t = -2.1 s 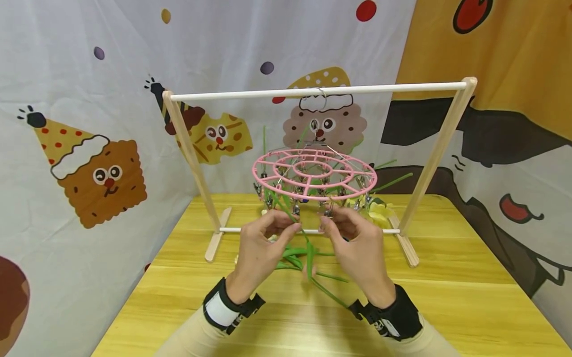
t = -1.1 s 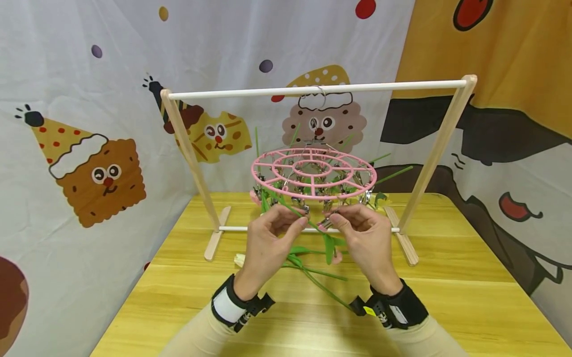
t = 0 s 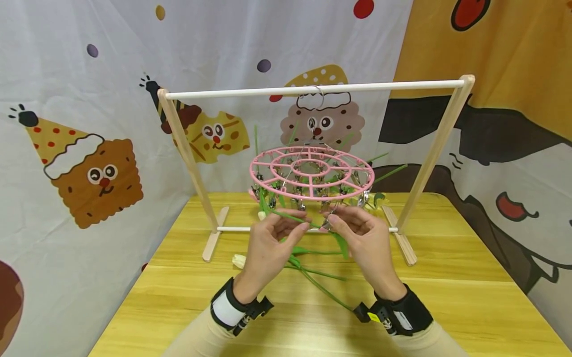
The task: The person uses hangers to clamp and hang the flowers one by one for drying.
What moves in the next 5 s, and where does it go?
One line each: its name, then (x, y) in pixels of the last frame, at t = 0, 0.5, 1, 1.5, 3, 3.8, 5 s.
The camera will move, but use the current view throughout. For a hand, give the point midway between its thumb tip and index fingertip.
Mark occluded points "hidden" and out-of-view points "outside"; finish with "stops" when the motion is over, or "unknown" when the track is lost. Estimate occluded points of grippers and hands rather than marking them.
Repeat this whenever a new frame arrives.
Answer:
pale pink tulip: (325, 228) (335, 227) (354, 223) (360, 217) (335, 222) stops
white tulip: (295, 267) (295, 267) (295, 267) (295, 267) (301, 272) (297, 260) (282, 250)
left hand: (310, 223) (307, 236) (300, 252) (302, 262) (313, 275) (310, 266) (281, 254)
right hand: (335, 215) (345, 211) (360, 204) (368, 200) (349, 246) (327, 272) (333, 236)

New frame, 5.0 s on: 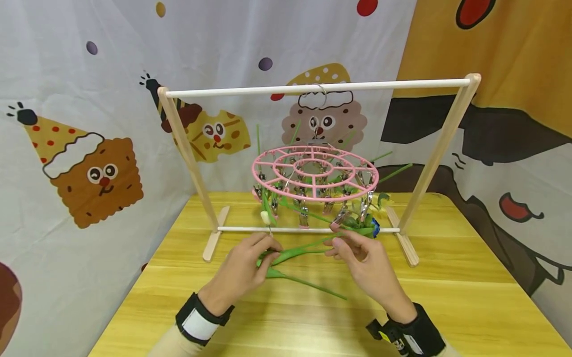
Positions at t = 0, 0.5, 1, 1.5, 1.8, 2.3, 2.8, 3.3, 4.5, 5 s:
white tulip: (284, 251) (274, 233) (270, 226) (280, 220) (288, 215) (298, 217) (305, 221) (309, 224) (324, 227) (343, 223)
left hand: (282, 255) (277, 239) (275, 230) (287, 224) (295, 218) (301, 217) (307, 219) (312, 220) (311, 231) (299, 244)
right hand: (335, 237) (330, 239) (323, 233) (324, 216) (320, 217) (322, 218) (329, 216) (329, 215) (338, 215) (346, 210)

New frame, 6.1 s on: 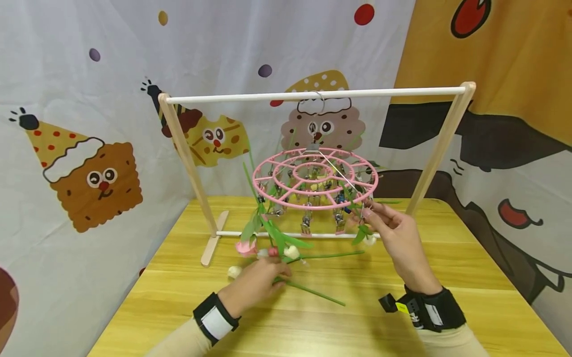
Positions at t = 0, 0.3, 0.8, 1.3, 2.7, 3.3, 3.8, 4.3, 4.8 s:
white tulip: (362, 216) (365, 212) (365, 204) (365, 204) (365, 204) (365, 204) (365, 204) hidden hidden
cream tulip: (287, 283) (287, 282) (288, 285) (290, 287) (284, 268) (295, 247) (310, 229) (320, 233) (328, 230)
left hand: (290, 284) (289, 289) (299, 293) (304, 295) (294, 276) (302, 246) (312, 232) (322, 224) (327, 225)
right hand: (370, 206) (375, 205) (383, 217) (370, 228) (359, 220) (353, 219) (349, 216) (348, 215) (358, 211)

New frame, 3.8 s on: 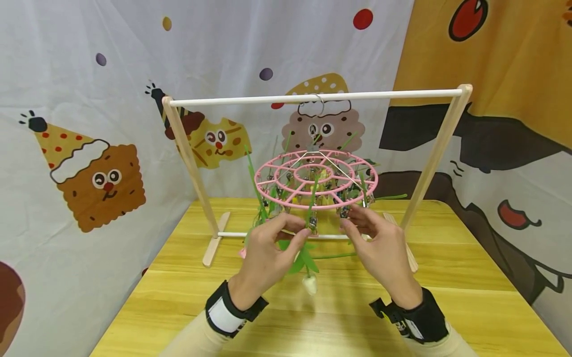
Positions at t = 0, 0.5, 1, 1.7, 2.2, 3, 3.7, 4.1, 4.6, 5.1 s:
cream tulip: (308, 226) (316, 231) (325, 229) (330, 229) (332, 230) (329, 230) (342, 225) (347, 221) (352, 219) (354, 218)
left hand: (311, 232) (321, 223) (327, 224) (327, 225) (330, 225) (324, 227) (300, 241) (268, 238) (254, 239) (259, 253)
right hand: (349, 216) (348, 215) (358, 211) (355, 215) (352, 218) (344, 217) (352, 213) (357, 211) (362, 207) (375, 215)

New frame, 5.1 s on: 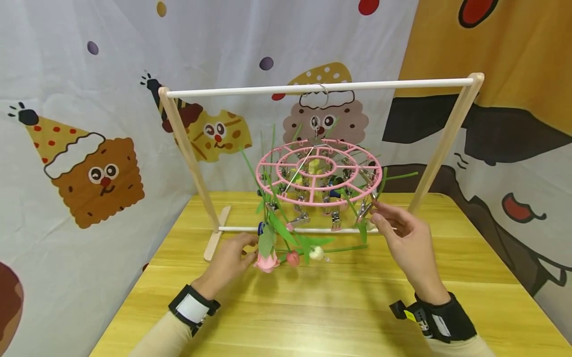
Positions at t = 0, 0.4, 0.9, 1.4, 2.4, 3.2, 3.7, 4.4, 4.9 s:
light blue tulip: (314, 252) (312, 253) (308, 258) (307, 275) (305, 281) (309, 270) (319, 265) (302, 242) (306, 235)
left hand: (261, 248) (266, 255) (266, 262) (267, 275) (251, 260) (308, 268) (331, 268) (307, 240) (308, 229)
right hand: (379, 211) (384, 221) (370, 238) (352, 278) (366, 281) (366, 260) (362, 255) (342, 232) (326, 225)

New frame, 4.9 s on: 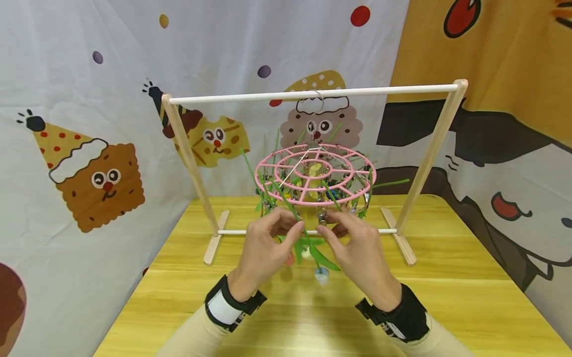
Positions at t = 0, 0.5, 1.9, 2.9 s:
light blue tulip: (304, 230) (306, 227) (314, 226) (325, 232)
left hand: (306, 227) (305, 223) (311, 222) (300, 238)
right hand: (323, 224) (324, 225) (335, 214) (344, 216)

